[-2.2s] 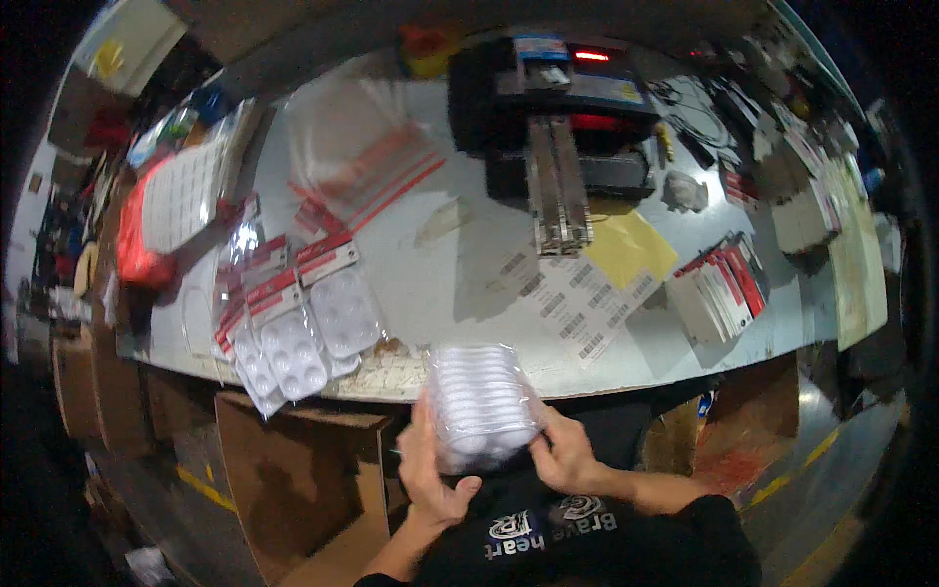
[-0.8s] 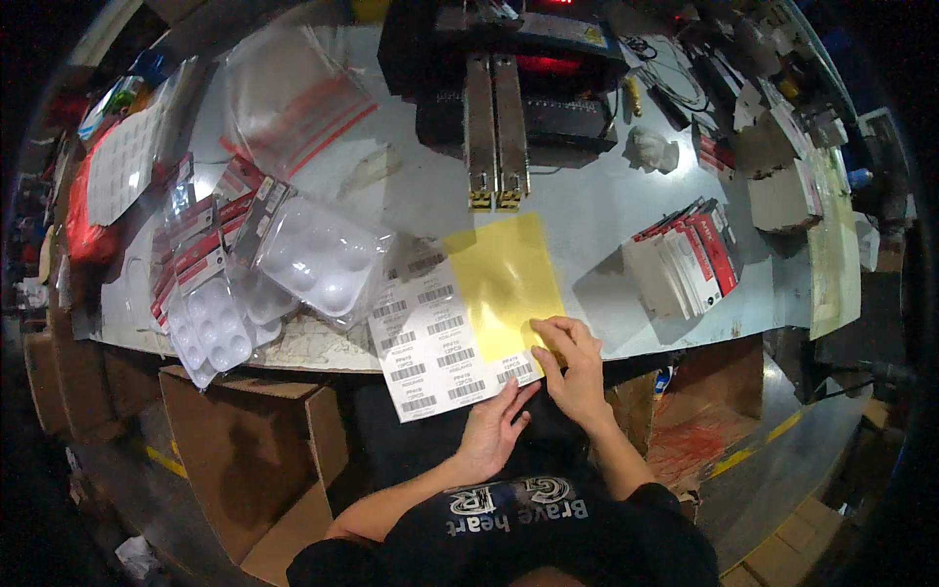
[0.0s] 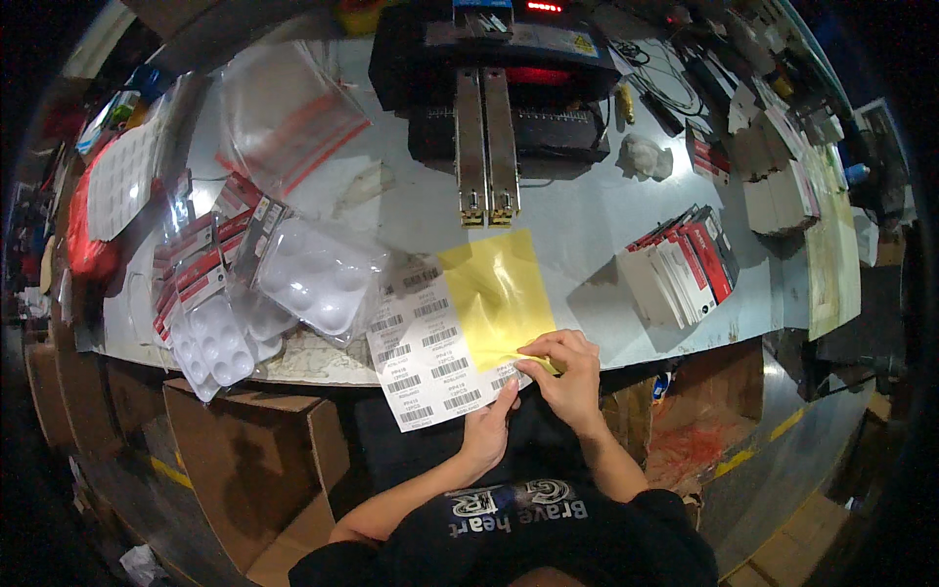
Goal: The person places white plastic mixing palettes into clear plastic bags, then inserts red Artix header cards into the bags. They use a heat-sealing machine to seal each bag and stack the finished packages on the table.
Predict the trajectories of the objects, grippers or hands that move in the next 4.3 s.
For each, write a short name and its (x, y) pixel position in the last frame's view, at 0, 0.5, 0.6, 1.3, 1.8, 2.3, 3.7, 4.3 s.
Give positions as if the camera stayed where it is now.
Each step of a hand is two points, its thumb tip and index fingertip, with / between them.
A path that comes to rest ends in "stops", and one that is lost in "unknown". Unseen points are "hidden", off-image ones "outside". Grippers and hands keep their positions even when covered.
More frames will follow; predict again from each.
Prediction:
bagged bundle of white palettes: (315, 273) (315, 273) (315, 273) (315, 273) (333, 260) (190, 427) hidden hidden
yellow-backed barcode label sheet: (462, 326) (494, 277) (501, 268) (490, 272) stops
white barcode sticker: (508, 379) (550, 304) (553, 311) (319, 276) (316, 277) hidden hidden hidden
left hand: (509, 380)/(511, 371) (534, 358)/(539, 327) (510, 331)/(514, 293) (320, 359)/(302, 318) (290, 345)/(286, 314) (241, 461)/(201, 487) (206, 366)/(181, 370) (215, 314)/(201, 325)
right hand: (522, 363)/(528, 352) (564, 293)/(564, 287) (572, 304)/(572, 296) (317, 246)/(327, 241) (366, 207)/(369, 164) (330, 446)/(268, 437) (297, 288)/(322, 257) (249, 303)/(291, 237)

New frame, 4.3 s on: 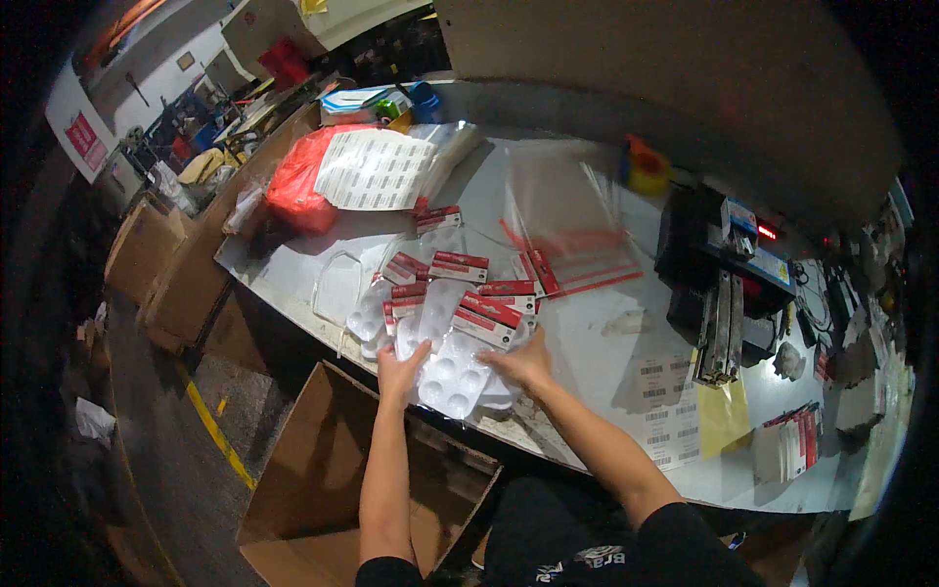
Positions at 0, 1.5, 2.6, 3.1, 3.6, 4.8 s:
bunch of packaged palettes with red headers: (465, 362) (591, 427) (597, 435) (598, 435) (601, 433) (613, 412)
small bunch of packaged palettes with red headers: (409, 330) (395, 371) (547, 357) (549, 287) (494, 367) (512, 346)
packaged white palette with red header: hidden (489, 351) (489, 351) (532, 329) hidden hidden
left hand: (431, 344)/(395, 341) (398, 381)/(388, 368) (549, 385)/(512, 332) (552, 300)/(514, 272) (487, 386)/(455, 352) (514, 354)/(479, 334)
right hand: (480, 356)/(532, 324) (610, 424)/(621, 397) (610, 436)/(619, 413) (608, 435)/(618, 413) (607, 439)/(617, 413) (622, 419)/(627, 390)

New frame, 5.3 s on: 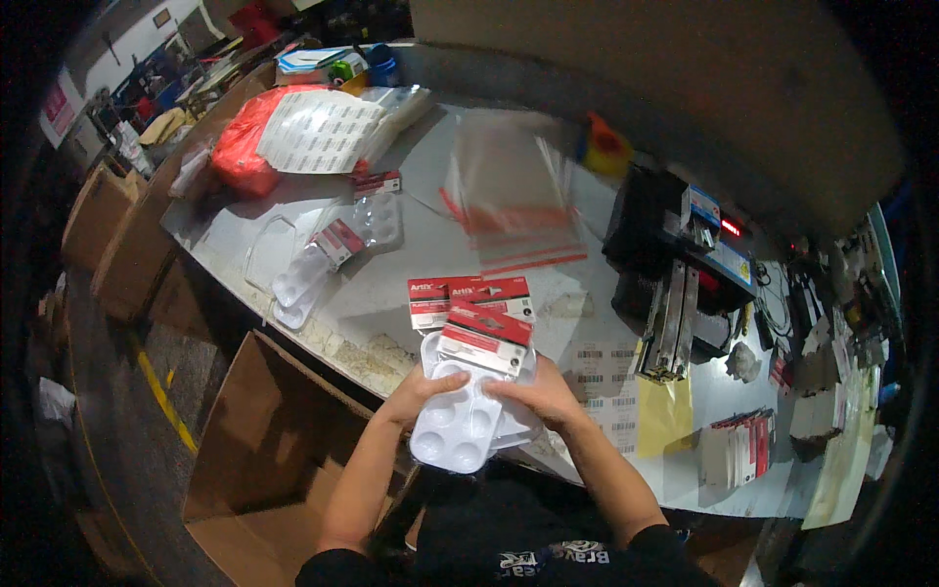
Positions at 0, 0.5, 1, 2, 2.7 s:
bunch of packaged palettes with red headers: (469, 389) (473, 380) (483, 338) (531, 348) (548, 355)
left hand: (458, 372)/(467, 352) (471, 389)/(465, 346) (457, 433)/(460, 342) (463, 408)/(464, 336) (340, 292)/(294, 276)
right hand: (489, 386)/(498, 355) (477, 379)/(510, 341) (494, 438)/(529, 308) (512, 413)/(513, 354) (509, 415)/(515, 362)

